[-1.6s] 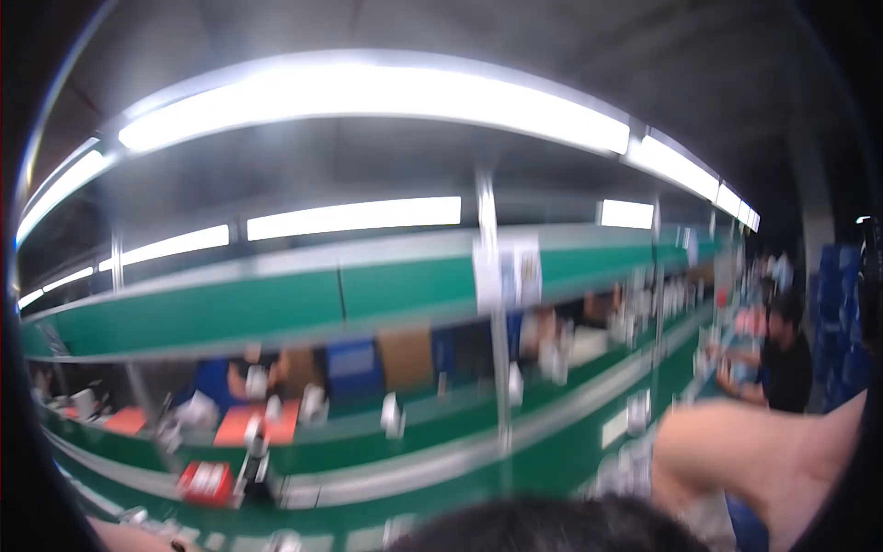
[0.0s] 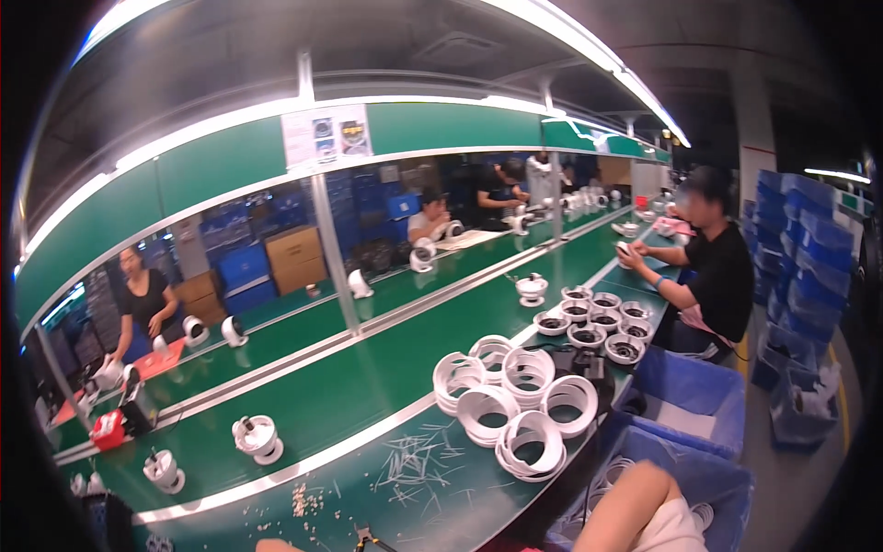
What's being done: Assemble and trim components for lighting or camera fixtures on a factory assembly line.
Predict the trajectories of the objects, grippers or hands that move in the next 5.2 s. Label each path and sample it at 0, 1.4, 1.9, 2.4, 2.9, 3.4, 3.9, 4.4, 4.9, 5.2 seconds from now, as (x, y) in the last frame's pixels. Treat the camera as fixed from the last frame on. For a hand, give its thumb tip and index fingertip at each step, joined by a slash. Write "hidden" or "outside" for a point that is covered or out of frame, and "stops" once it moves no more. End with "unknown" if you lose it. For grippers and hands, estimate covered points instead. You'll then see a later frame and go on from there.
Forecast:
black and yellow cutting pliers: (367, 538) (330, 527) (335, 458) (343, 385) (338, 402) (334, 400) (315, 356) (256, 421) stops
left hand: outside outside (400, 532)/(386, 534) (323, 404)/(320, 396) (320, 403)/(315, 403) (334, 399)/(329, 402) (318, 415)/(312, 405) (254, 438)/(251, 437) (258, 429)/(258, 430) (254, 424)/(254, 425)

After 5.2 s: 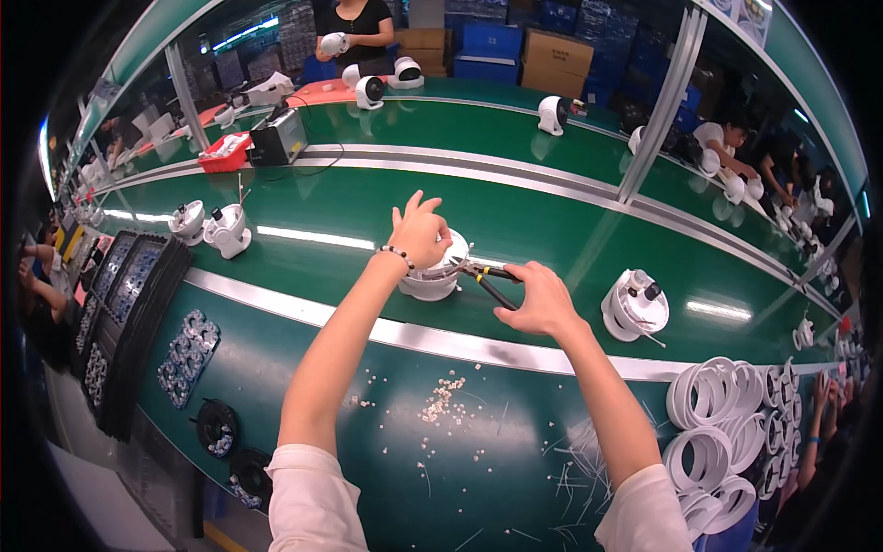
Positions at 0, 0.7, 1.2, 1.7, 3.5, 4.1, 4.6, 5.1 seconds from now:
black and yellow cutting pliers: (483, 275) (525, 274) (565, 514) outside (595, 523) (552, 533) (520, 530) (520, 530)
black disc with circuit board: (252, 475) (252, 475) (252, 475) (252, 475) (252, 475) (252, 475) (252, 475) (278, 461)
left hand: (443, 246)/(442, 247) (481, 231)/(487, 224) (571, 404)/(594, 372) outside/(482, 529) (426, 543)/(378, 503) (426, 450)/(395, 407) (230, 465)/(216, 459) (234, 429)/(228, 436)
right hand: (501, 311)/(510, 272) (531, 315)/(538, 282) (544, 544)/(586, 509) outside/(575, 549) (574, 538)/(611, 511) (544, 551)/(573, 524) outside/(548, 521) (686, 550)/(707, 541)

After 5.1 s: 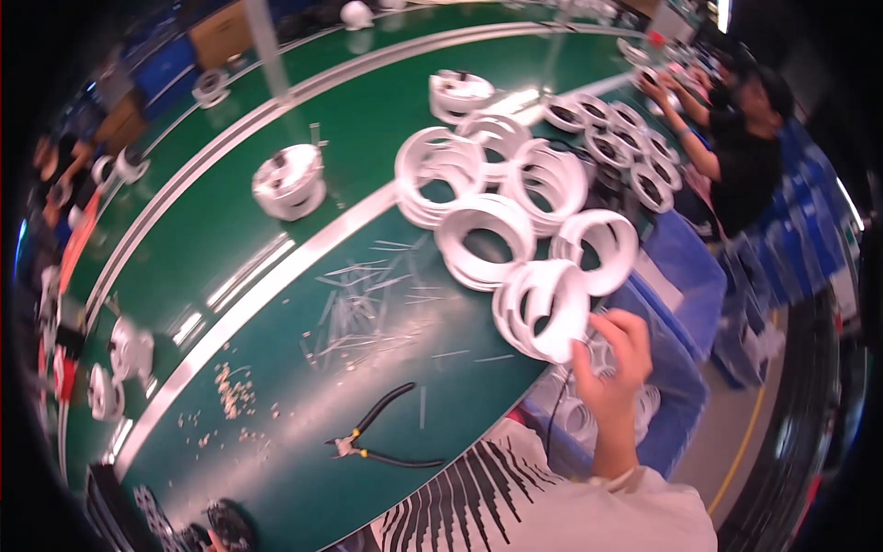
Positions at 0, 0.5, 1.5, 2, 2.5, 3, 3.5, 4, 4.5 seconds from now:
black disc with circuit board: (230, 527) (214, 487) (244, 351) (270, 348) (277, 391) (283, 394) (286, 396) (287, 397) (293, 396)
white plastic ring cover: (549, 309) (554, 308) (372, 425) (337, 336) (292, 385) (297, 391) stops
left hand: (206, 533)/(215, 542) (197, 495)/(195, 497) (257, 378)/(244, 358) (302, 386)/(268, 354) (247, 371)/(283, 345) (233, 385)/(284, 343) (241, 380)/(290, 345) (243, 382)/(288, 347) (261, 395)/(294, 355)
right hand: (581, 345)/(596, 322) (579, 282)/(569, 263) (385, 439)/(369, 368) (334, 398)/(363, 273) (304, 439)/(287, 317) unknown

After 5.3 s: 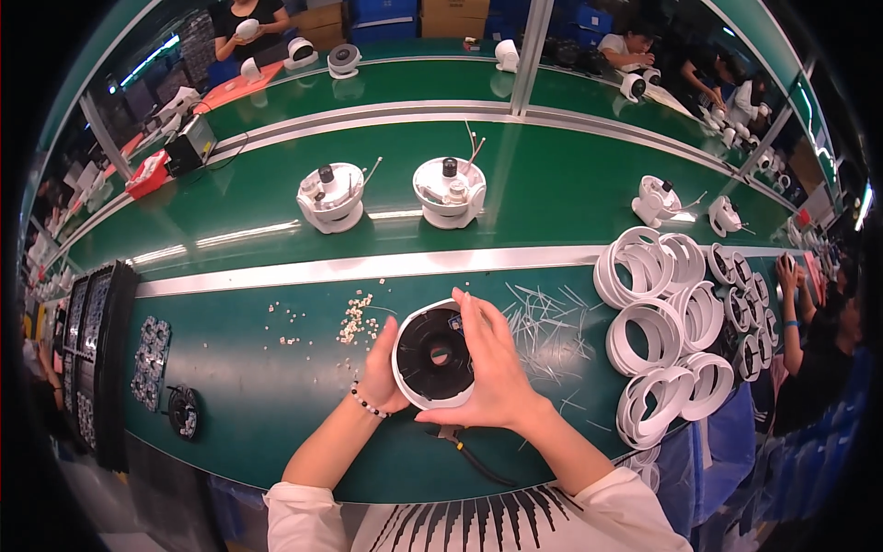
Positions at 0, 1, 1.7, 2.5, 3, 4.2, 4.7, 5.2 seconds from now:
black and yellow cutting pliers: (461, 442) (461, 442) (465, 442) (595, 360) (561, 299) (539, 431) (491, 440) (535, 420)
black disc with circuit board: (437, 355) (437, 353) (298, 219) (414, 186) stops
white plastic ring cover: (436, 356) (435, 353) (298, 219) (413, 185) stops
white camera housing with wires: (450, 190) (450, 190) (450, 190) (572, 188) (579, 250) (290, 206) (235, 210) (359, 170)
left hand: (385, 314)/(451, 313) (410, 362)/(433, 354) (279, 225)/(281, 231) (527, 219)/(518, 193) (466, 298)/(474, 229) (288, 253)/(252, 219) (236, 211)/(240, 206) (529, 202)/(500, 213)
right hand: (428, 412)/(471, 293) (434, 412)/(442, 306) (507, 468)/(498, 422) (606, 416)/(562, 376) (604, 344)/(531, 333) (566, 471)/(526, 418) (520, 483)/(520, 417) (544, 469)/(545, 399)

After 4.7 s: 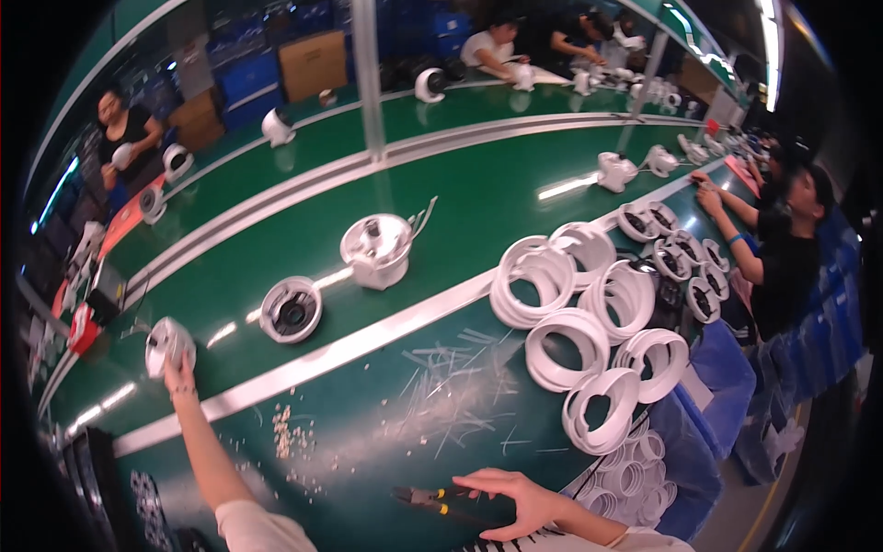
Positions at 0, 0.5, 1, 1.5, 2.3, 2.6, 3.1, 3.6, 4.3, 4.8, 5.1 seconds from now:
black and yellow cutting pliers: (441, 501) (472, 474) (507, 412) (454, 358) (452, 359) (451, 369) (456, 384) (481, 353) (524, 351) (444, 380) (408, 406)
white camera housing with wires: (170, 349) (203, 343) stops
white camera housing with wires: (377, 250) (377, 250) (423, 248) (333, 354) (413, 343) (392, 335) (383, 322) (384, 362) (350, 381) (301, 385) (303, 382)
left hand: (173, 348)/(175, 340) (407, 261)/(392, 275) (414, 262)/(390, 245) (370, 326)/(335, 291) (375, 340)/(320, 320) (365, 330)/(319, 312) (353, 334)/(292, 318) (364, 350)/(312, 326) (368, 356)/(321, 329) (331, 387)/(283, 361) (321, 383)/(269, 363)
right hand: (485, 529)/(459, 474) (499, 514)/(474, 453) (515, 470)/(520, 402) (475, 413)/(499, 351) (458, 414)/(482, 359) (462, 425)/(490, 369) (469, 440)/(498, 375) (436, 357)/(463, 327) (452, 349)/(474, 317) (443, 412)/(465, 351) (419, 426)/(421, 401)

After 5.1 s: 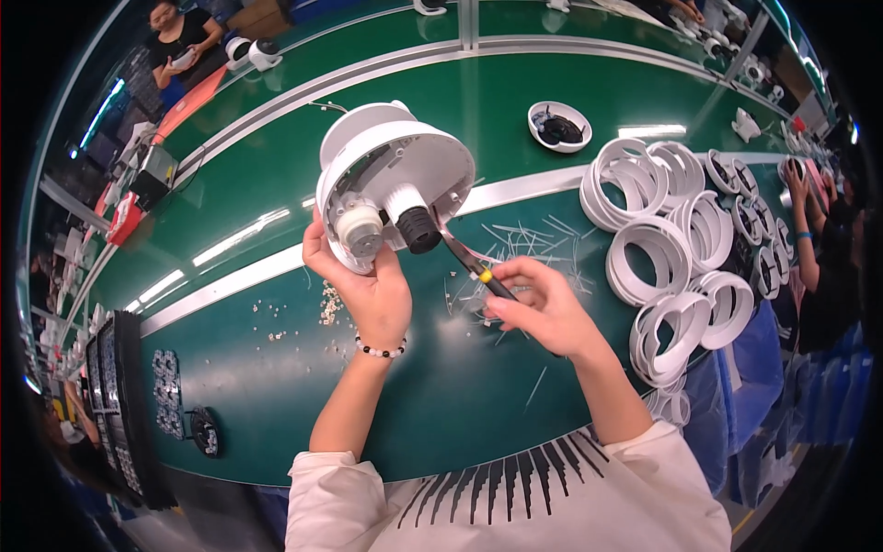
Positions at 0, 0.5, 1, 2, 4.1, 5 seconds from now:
black and yellow cutting pliers: (484, 276) (464, 271) (453, 272) (539, 371) (460, 384) (460, 384)
white camera housing with wires: (393, 184) (403, 199) (440, 197) (302, 144) (404, 133) (404, 133)
black disc with circuit board: (206, 431) (206, 431) (206, 431) (206, 431) (324, 314) (402, 338)
white plastic ring cover: (672, 337) (672, 337) (672, 337) (672, 337) (501, 350) (429, 333)
left hand: (379, 243)/(320, 215) (368, 259)/(314, 234) (361, 257)/(299, 236) (299, 188)/(267, 177) (337, 336)/(320, 318) (359, 289)/(434, 274)
right hand: (489, 304)/(492, 278) (469, 287)/(459, 292) (471, 287)/(451, 295) (534, 405)/(517, 366) (498, 405)/(511, 290) (426, 391)/(440, 262)

